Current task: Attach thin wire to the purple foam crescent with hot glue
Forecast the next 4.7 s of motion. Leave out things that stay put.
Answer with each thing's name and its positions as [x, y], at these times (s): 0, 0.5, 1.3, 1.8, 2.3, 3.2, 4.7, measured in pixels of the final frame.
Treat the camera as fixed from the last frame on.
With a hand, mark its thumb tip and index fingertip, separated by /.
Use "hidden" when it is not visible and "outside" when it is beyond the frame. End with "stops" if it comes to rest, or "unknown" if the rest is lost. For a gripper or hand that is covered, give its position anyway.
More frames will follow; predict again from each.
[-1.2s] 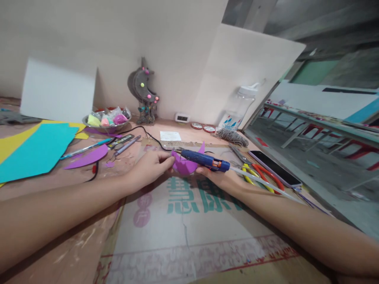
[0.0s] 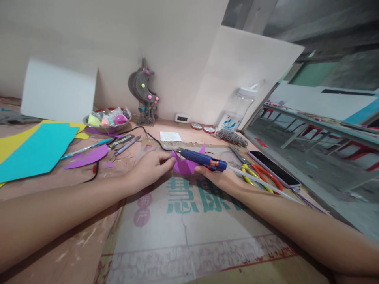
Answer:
blue hot glue gun: [203, 160] [203, 159] [203, 160] [202, 159] [203, 160] [203, 159] [208, 125]
right hand: [195, 166]/[197, 167] [195, 165]/[198, 165] [194, 167]/[196, 166] [194, 166]/[196, 168] [193, 166]/[192, 164] [194, 166]/[192, 164] [202, 130]/[203, 135]

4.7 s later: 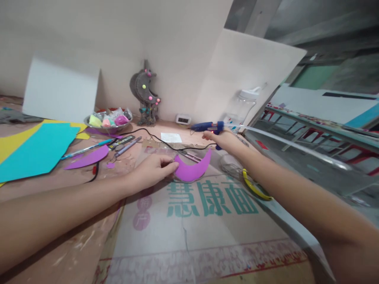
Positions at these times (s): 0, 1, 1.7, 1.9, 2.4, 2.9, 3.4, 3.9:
purple foam crescent: [192, 173] [190, 167] [191, 160] [192, 158] [184, 155] [185, 163] [192, 169] [194, 181]
blue hot glue gun: [209, 128] [186, 130] stops
left hand: [178, 165]/[172, 177] [177, 160]/[171, 171] [177, 159]/[179, 164] [179, 163]/[181, 157] [177, 166]/[184, 156] [177, 156]/[174, 165] [179, 160]/[174, 171] [177, 165]/[172, 174]
right hand: [203, 133]/[204, 137] [211, 132]/[210, 134] [180, 175]/[175, 173] [190, 166]/[182, 164] [192, 158]/[186, 150] [196, 154]/[191, 153] [209, 147]/[208, 150] [188, 157]/[181, 145]

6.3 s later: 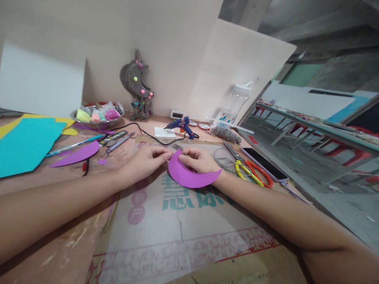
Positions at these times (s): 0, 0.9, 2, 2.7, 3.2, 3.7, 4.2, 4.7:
left hand: [172, 155]/[173, 163] [173, 158]/[173, 161] [171, 156]/[169, 155] [170, 156]/[165, 158] [171, 153]/[173, 155] [164, 147]/[165, 152] [175, 158]/[175, 160] [174, 156]/[170, 162]

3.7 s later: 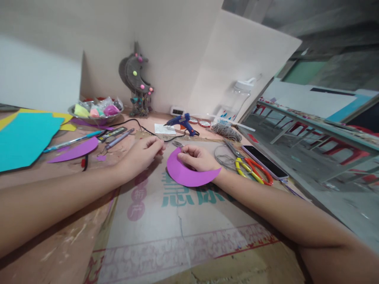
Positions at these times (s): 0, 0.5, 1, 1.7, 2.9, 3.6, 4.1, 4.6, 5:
purple foam crescent: [187, 178] [187, 181] [186, 180] [188, 184] [188, 188] [188, 190] [186, 191] [186, 187] [183, 190]
left hand: [164, 144]/[165, 149] [176, 155]/[175, 157] [174, 153]/[170, 159] [176, 157]/[175, 157] [177, 157]/[174, 162] [176, 157]/[174, 163] [177, 156]/[172, 164] [174, 153]/[171, 161] [176, 157]/[177, 158]
right hand: [177, 155]/[180, 157] [176, 158]/[177, 158] [180, 151]/[179, 154] [177, 155]/[180, 158] [179, 152]/[179, 155] [177, 155]/[180, 156] [179, 151]/[180, 156] [175, 159]/[177, 161] [175, 160]/[175, 164]

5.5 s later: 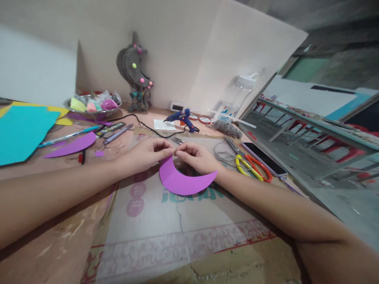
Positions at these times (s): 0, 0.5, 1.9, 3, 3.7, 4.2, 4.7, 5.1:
purple foam crescent: [183, 185] [179, 188] [195, 174] [191, 182] stops
right hand: [176, 152]/[177, 155] [177, 152]/[176, 155] [177, 151]/[173, 151] [173, 160]/[177, 166] stops

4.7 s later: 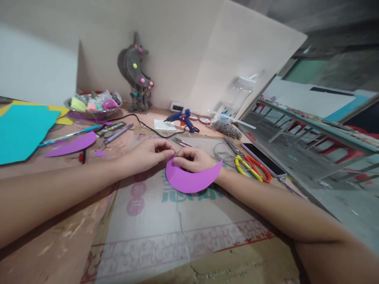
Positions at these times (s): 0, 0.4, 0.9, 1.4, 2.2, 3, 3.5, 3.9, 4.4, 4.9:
purple foam crescent: [190, 182] [189, 184] [188, 183] [188, 184] [188, 182] [187, 184] [186, 184] [182, 187] [191, 174] [156, 177]
right hand: [173, 160]/[176, 164] [173, 161]/[177, 165] [172, 162]/[176, 165] [174, 157]/[177, 163] [177, 151]/[178, 159] [173, 160]/[175, 164] [173, 160]/[175, 164] [177, 152]/[176, 162] [176, 152]/[171, 158] [178, 150]/[179, 157]

